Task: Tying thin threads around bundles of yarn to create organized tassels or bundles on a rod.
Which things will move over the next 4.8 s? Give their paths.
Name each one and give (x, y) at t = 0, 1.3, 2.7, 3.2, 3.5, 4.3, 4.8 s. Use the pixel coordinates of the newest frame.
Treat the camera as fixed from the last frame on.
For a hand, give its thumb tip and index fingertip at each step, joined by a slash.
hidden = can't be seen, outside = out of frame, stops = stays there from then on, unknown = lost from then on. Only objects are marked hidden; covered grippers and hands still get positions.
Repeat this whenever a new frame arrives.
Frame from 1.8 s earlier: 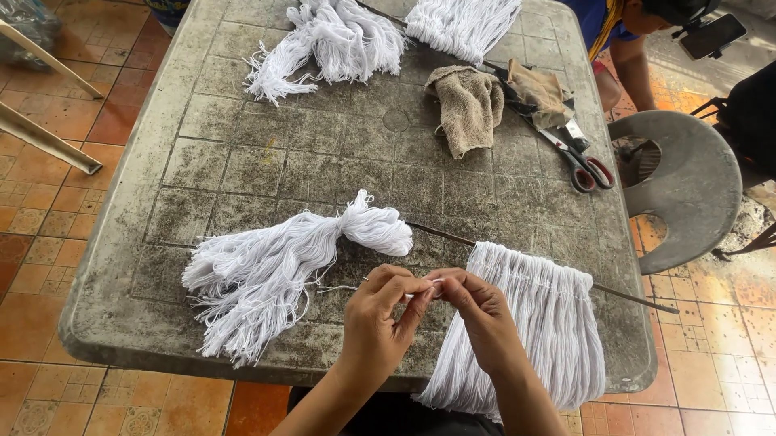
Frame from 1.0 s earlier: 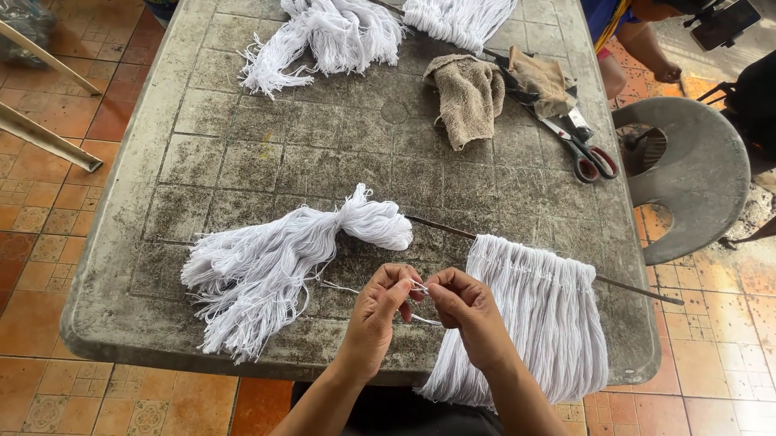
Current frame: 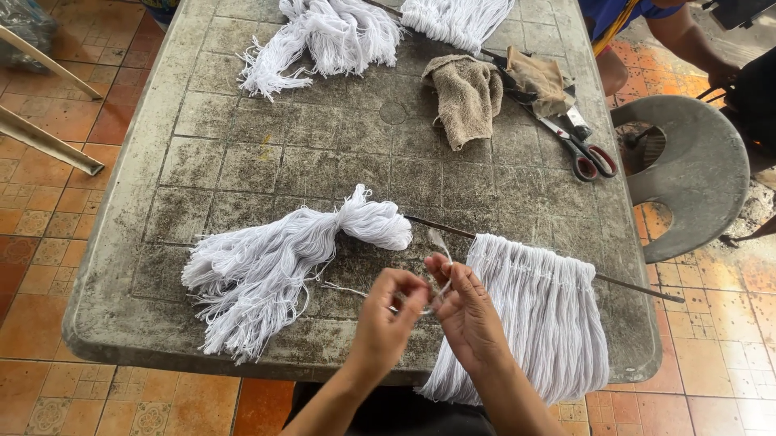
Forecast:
thin white thread: (436, 291) (421, 275) (425, 283) (440, 287) (409, 279) (417, 285) (415, 281)
left hand: (416, 287)/(418, 282) (426, 288)/(425, 294) (429, 303)/(434, 300) (427, 307)/(433, 312) (418, 294)/(421, 296) (399, 292)/(405, 316) (409, 298)/(412, 295)
right hand: (455, 271)/(445, 268) (435, 284)/(431, 281) (444, 290)/(442, 285) (450, 288)/(448, 285) (429, 298)/(434, 285) (443, 266)/(436, 269) (414, 295)/(413, 263)

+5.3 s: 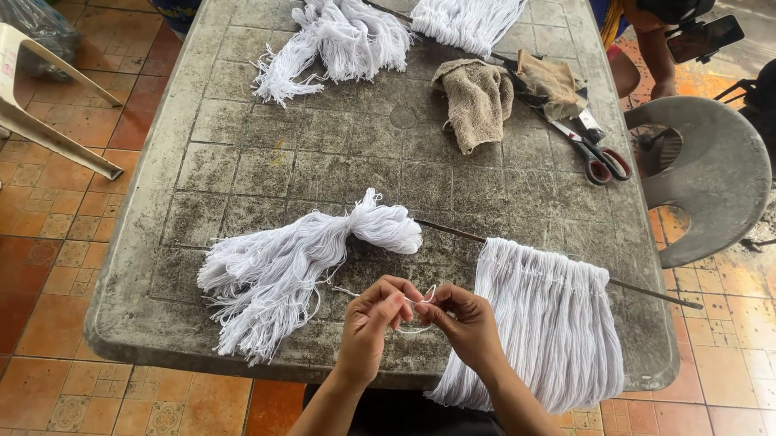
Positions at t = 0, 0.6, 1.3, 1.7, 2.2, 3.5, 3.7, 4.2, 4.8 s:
thin white thread: (417, 304) (437, 296) (399, 298) (410, 306) (387, 306) (373, 288) (381, 286) (401, 294) (537, 337)
left hand: (399, 298)/(406, 318) (408, 301)/(417, 320) (413, 298)/(406, 294) (421, 310)/(410, 312) (411, 306)/(395, 303) (402, 304)/(385, 251) (407, 308)/(392, 255) (385, 297)/(390, 310) (363, 236)/(364, 229)
right hand: (420, 311)/(424, 310) (435, 301)/(452, 279) (415, 326)/(428, 300) (432, 290)/(426, 292) (403, 299)/(397, 278) (387, 297)/(392, 279) (390, 295)/(392, 290) (432, 274)/(442, 298) (664, 291)/(670, 299)

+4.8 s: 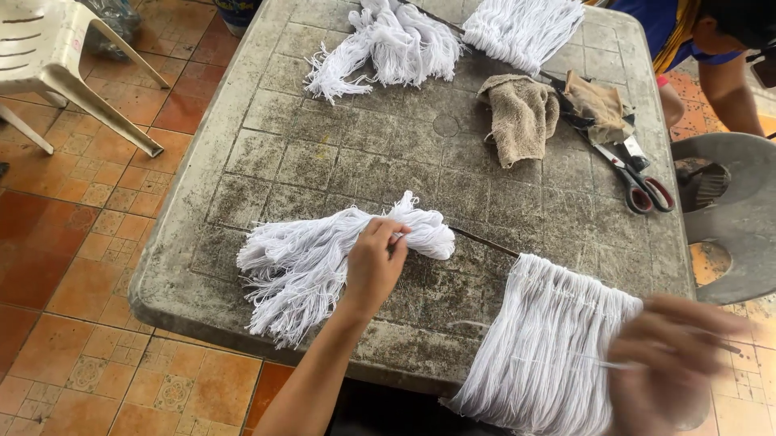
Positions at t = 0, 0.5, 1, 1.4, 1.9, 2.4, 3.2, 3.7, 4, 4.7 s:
thin white thread: (582, 361) (462, 329) (450, 328) (435, 312) (491, 339) (548, 294) (461, 310) (432, 305) (439, 308) (451, 302)
left hand: (402, 242)/(404, 234) (413, 245)/(407, 248) (417, 253)/(414, 250) (431, 287)/(431, 286) (406, 241)/(417, 233) (485, 306)/(507, 295) (408, 320)/(400, 316) (379, 313)/(370, 312) (401, 318)/(390, 319) (433, 296)/(439, 294)
right hand: (724, 329)/(733, 338) (497, 273)/(512, 295) (488, 272)/(482, 294) (436, 265)/(429, 268) (555, 385)/(566, 387) (550, 291)/(552, 284) (549, 291)/(531, 318) (482, 289)/(460, 308) (406, 331)/(401, 314) (434, 311)/(432, 305)

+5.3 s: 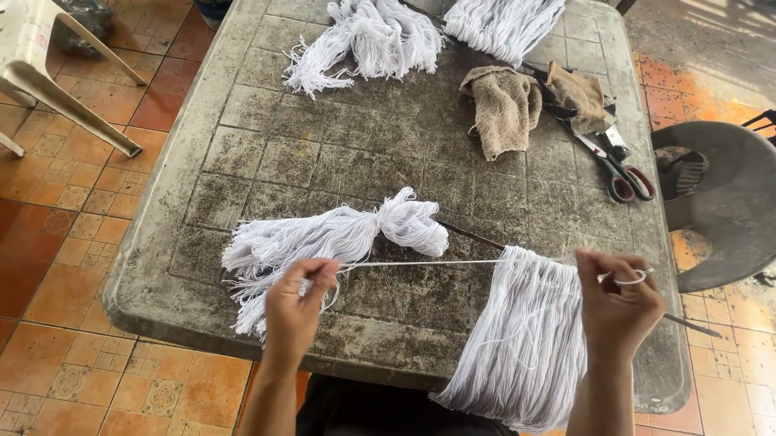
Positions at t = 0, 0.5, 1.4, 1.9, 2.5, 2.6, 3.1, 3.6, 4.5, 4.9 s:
thin white thread: (455, 263) (425, 291) (420, 321) (450, 303) (452, 313) (452, 308) (436, 303) (427, 295) (424, 302) (420, 309)
left hand: (337, 279)/(339, 271) (407, 302)/(405, 301) (432, 313)/(430, 304) (439, 303)/(433, 303) (442, 301)/(440, 294) (443, 305)/(438, 303) (414, 289)/(420, 295) (413, 294)/(415, 295) (413, 303)/(409, 296) (419, 298)/(403, 285)
right hand: (575, 255)/(583, 257) (433, 296)/(429, 292) (443, 320)/(444, 311) (447, 303)/(446, 298) (452, 289)/(443, 299) (451, 287)/(451, 305) (449, 297)/(446, 308) (440, 299)/(427, 298) (437, 313)/(432, 297) (417, 327)/(430, 343)

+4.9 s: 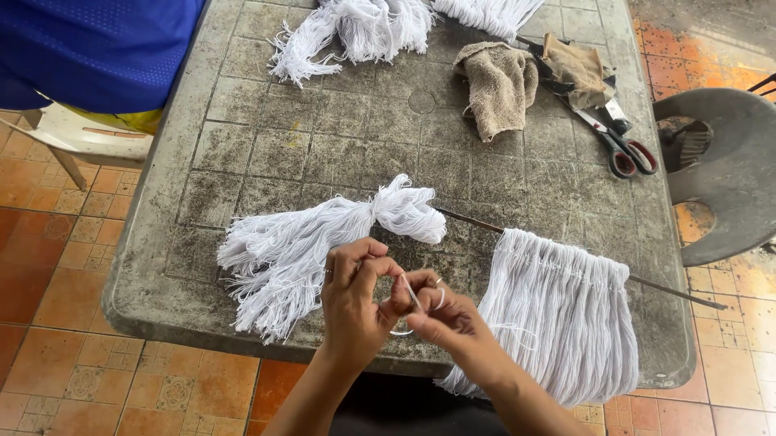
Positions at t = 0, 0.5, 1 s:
thin white thread: (413, 298) (463, 289) (463, 287)
left hand: (412, 287)/(396, 274) (456, 316)/(466, 311) (411, 303)/(411, 330)
right hand: (411, 316)/(425, 332) (496, 257)/(465, 241) (569, 236)/(557, 231)

